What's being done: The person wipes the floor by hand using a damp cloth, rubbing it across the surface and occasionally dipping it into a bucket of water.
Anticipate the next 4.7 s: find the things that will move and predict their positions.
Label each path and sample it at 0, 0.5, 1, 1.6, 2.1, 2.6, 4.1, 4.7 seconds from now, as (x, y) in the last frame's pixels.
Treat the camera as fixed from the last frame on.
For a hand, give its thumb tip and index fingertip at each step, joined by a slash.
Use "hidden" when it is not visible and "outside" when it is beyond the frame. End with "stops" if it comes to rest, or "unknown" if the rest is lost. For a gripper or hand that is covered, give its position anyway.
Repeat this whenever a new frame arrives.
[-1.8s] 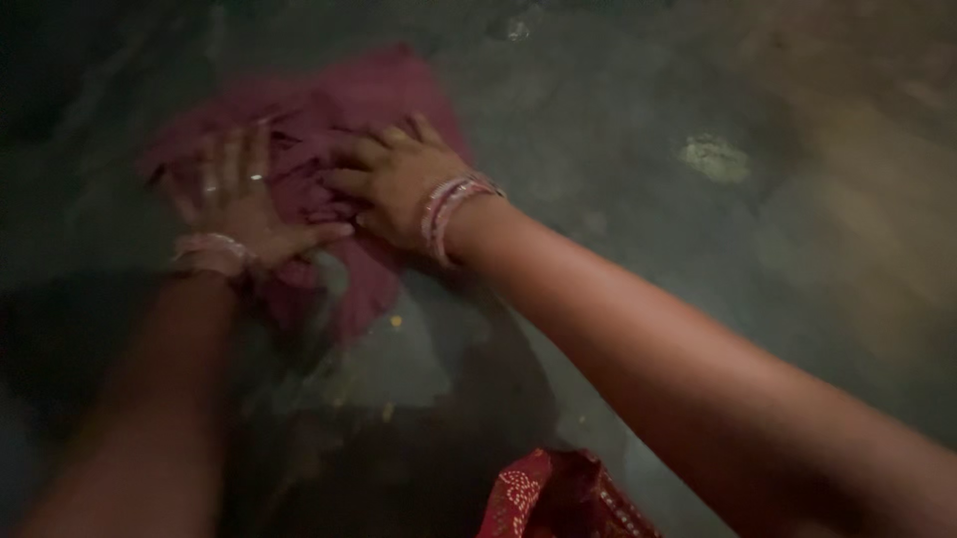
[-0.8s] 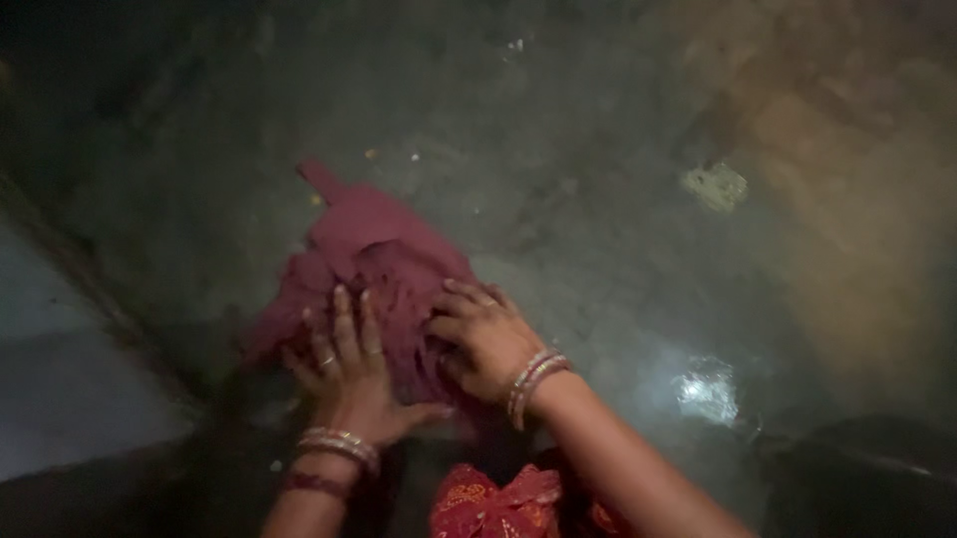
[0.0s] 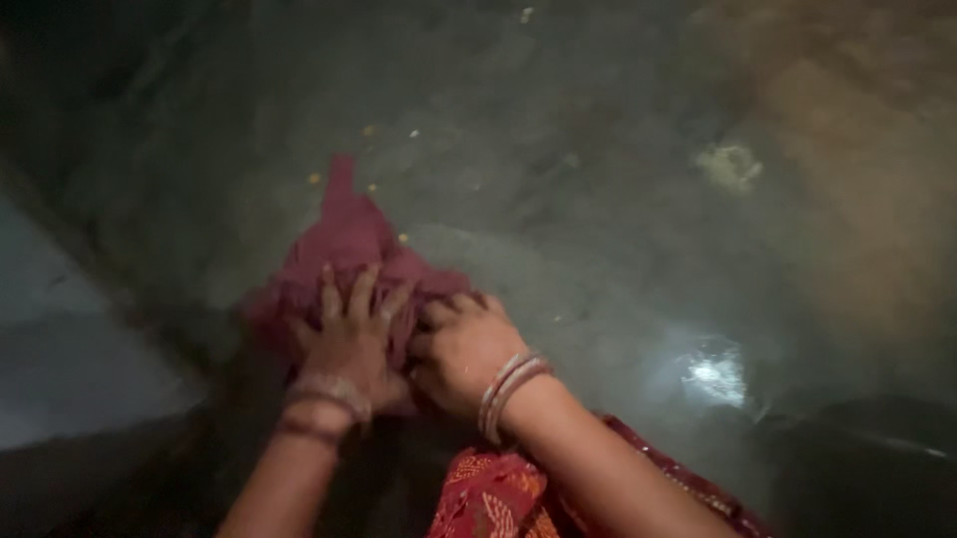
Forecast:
maroon cleaning cloth: (356, 291) (221, 420) (282, 388) (480, 200) (419, 206) (509, 276) (449, 264) (505, 116)
left hand: (410, 384)/(407, 285) (318, 487)/(245, 419) (371, 425)/(346, 382) (507, 265)/(510, 190) (443, 298)/(445, 231) (560, 372)/(576, 281) (514, 365)/(511, 277) (537, 182)/(533, 118)
right hand: (423, 380)/(417, 358) (294, 441)/(284, 431) (344, 373)/(330, 356) (476, 229)/(469, 179) (396, 254)/(383, 209) (500, 354)/(494, 305) (441, 347)/(432, 297) (490, 151)/(486, 106)

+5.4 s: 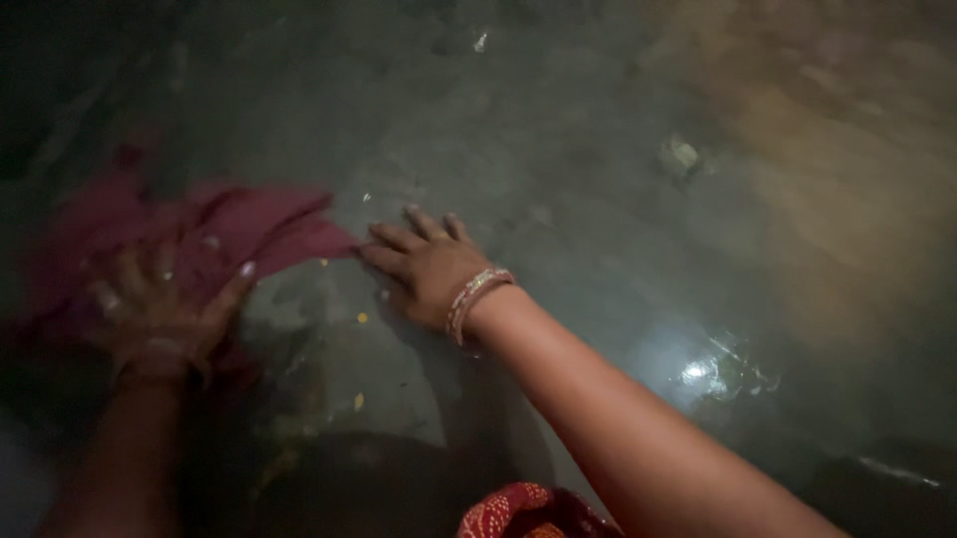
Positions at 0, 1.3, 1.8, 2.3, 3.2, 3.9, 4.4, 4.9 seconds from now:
maroon cleaning cloth: (165, 262) (478, 148) (600, 130) (686, 241) (439, 167) (221, 258) (260, 182) (594, 123)
left hand: (249, 284)/(162, 251) (550, 218)/(526, 139) (646, 207)/(655, 139) (701, 325)/(731, 258) (449, 213)/(436, 141) (293, 278)/(210, 236) (354, 160)/(260, 133) (643, 209)/(651, 102)
right hand: (393, 300)/(363, 250) (509, 178)/(506, 126) (645, 156)/(645, 110) (710, 290)/(731, 236) (464, 272)/(456, 212) (433, 298)/(435, 248) (477, 348)/(476, 297) (712, 314)/(729, 269)

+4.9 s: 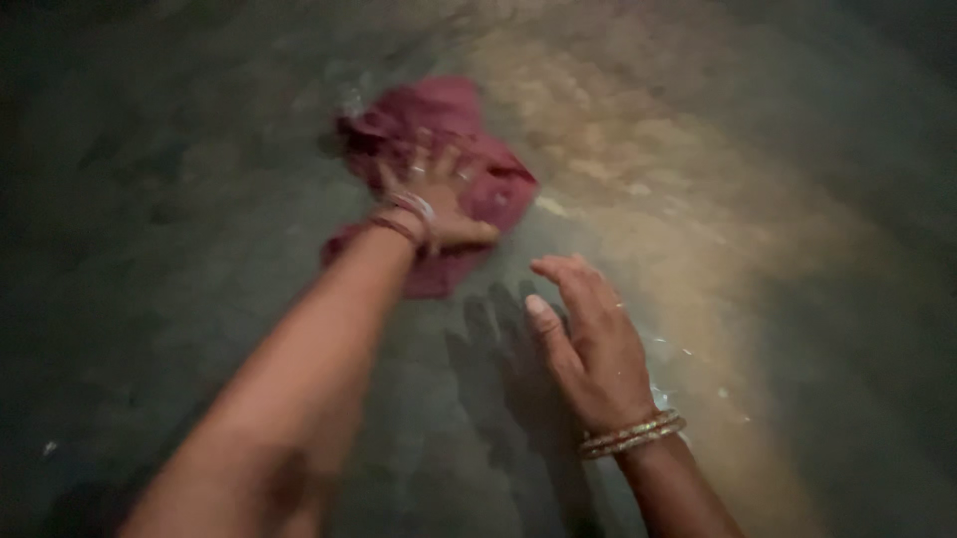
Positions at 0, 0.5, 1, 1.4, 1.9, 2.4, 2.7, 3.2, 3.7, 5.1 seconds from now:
maroon cleaning cloth: (434, 179) (602, 282) (530, 244) (577, 150) (709, 190) (700, 290) (655, 351) (610, 374) (587, 293) (577, 323)
left hand: (490, 243)/(478, 159) (579, 354)/(607, 312) (490, 311)/(480, 198) (464, 322)/(470, 222) (481, 315)/(493, 216) (496, 333)/(491, 245) (498, 333)/(489, 250) (508, 342)/(501, 267) (489, 367)/(463, 301) (458, 405)/(437, 334)
right hand: (535, 302)/(541, 264) (613, 321)/(627, 272) (440, 335)/(432, 267) (513, 158)/(522, 116) (648, 171)/(679, 145) (634, 265)/(669, 238) (563, 362)/(610, 306) (503, 409)/(529, 346) (495, 323)/(503, 260) (499, 347)/(518, 293)

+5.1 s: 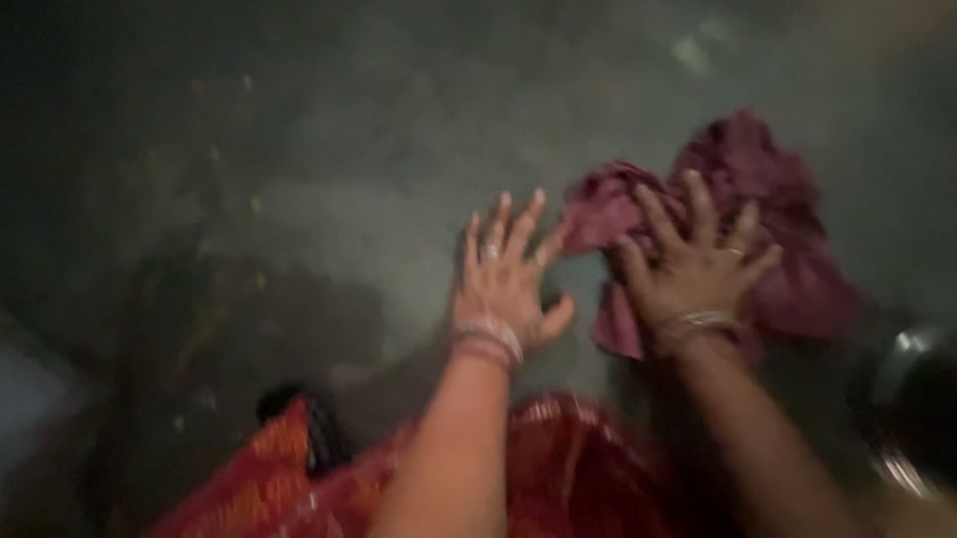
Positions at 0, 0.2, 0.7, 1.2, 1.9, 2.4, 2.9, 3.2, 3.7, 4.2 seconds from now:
maroon cleaning cloth: (715, 236) (724, 163) (684, 251) (720, 237) (747, 303) (677, 244) (740, 302) (622, 287) (753, 223) (666, 294)
left hand: (567, 302)/(552, 227) (563, 279)/(555, 203) (590, 258)/(559, 193) (596, 228)/(569, 180) (595, 212)/(565, 171) (603, 230)/(578, 173) stops
right hand: (617, 249)/(648, 191) (624, 170)/(665, 108) (571, 301)/(602, 231) (625, 243)/(667, 180) (644, 314)/(712, 253) (584, 258)/(615, 192) (656, 350)/(711, 262) (527, 351)/(553, 269) (679, 224)/(725, 173) (575, 326)/(619, 244)

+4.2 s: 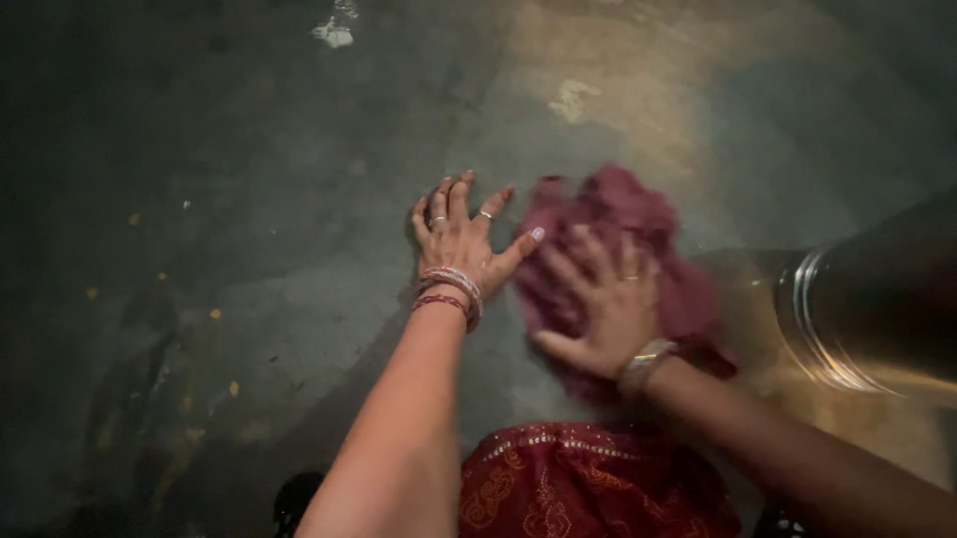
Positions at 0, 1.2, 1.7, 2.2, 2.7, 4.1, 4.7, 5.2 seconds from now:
maroon cleaning cloth: (613, 281) (600, 319) (554, 308) (722, 232) (584, 314) (551, 290) (704, 204) (619, 312)
left hand: (536, 239)/(504, 194) (534, 224)/(508, 195) (526, 209)/(500, 192) (527, 217)/(504, 195) (536, 213)/(509, 187) (529, 219)/(493, 196) (513, 210)/(497, 192) (526, 216)/(505, 195)
right hand: (540, 333)/(560, 246) (531, 370)/(543, 305) (472, 339)/(480, 278) (655, 251)/(690, 204) (504, 388)/(527, 304) (480, 349)/(474, 282) (643, 229)/(673, 174) (555, 368)/(556, 296)

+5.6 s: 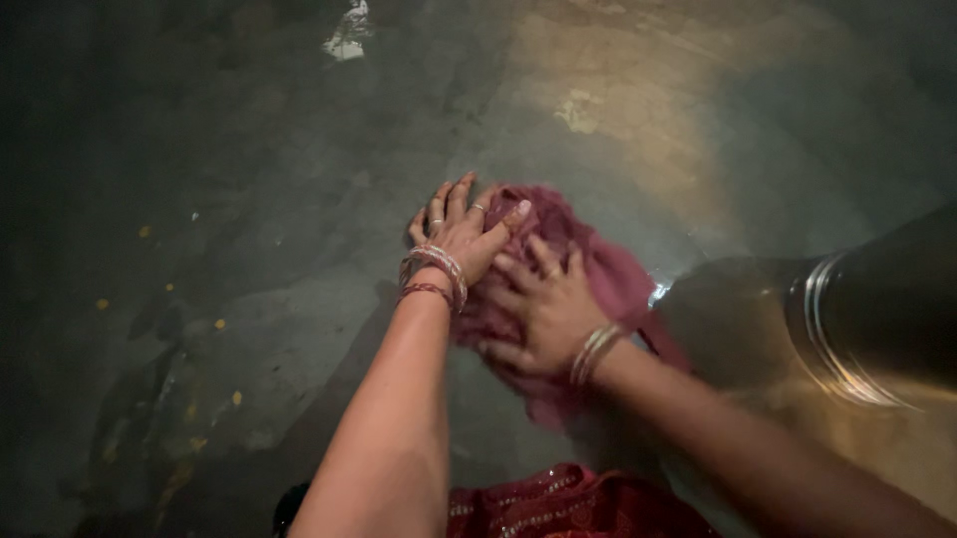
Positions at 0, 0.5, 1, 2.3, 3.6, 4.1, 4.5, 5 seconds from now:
maroon cleaning cloth: (550, 296) (685, 220) (632, 308) (659, 306) (714, 253) (513, 349) (570, 214) (777, 202)
left hand: (527, 217)/(492, 197) (523, 218)/(501, 197) (528, 216)/(506, 196) (527, 217)/(506, 196) (521, 219)/(502, 203) (516, 219)/(493, 183) (545, 229)/(513, 169) (583, 258)/(555, 203)
right hand: (488, 349)/(481, 281) (630, 247)/(653, 189) (565, 354)/(581, 280) (588, 332)/(625, 271) (649, 267)/(691, 218) (451, 409)/(448, 329) (521, 249)/(523, 192) (728, 185)/(780, 168)

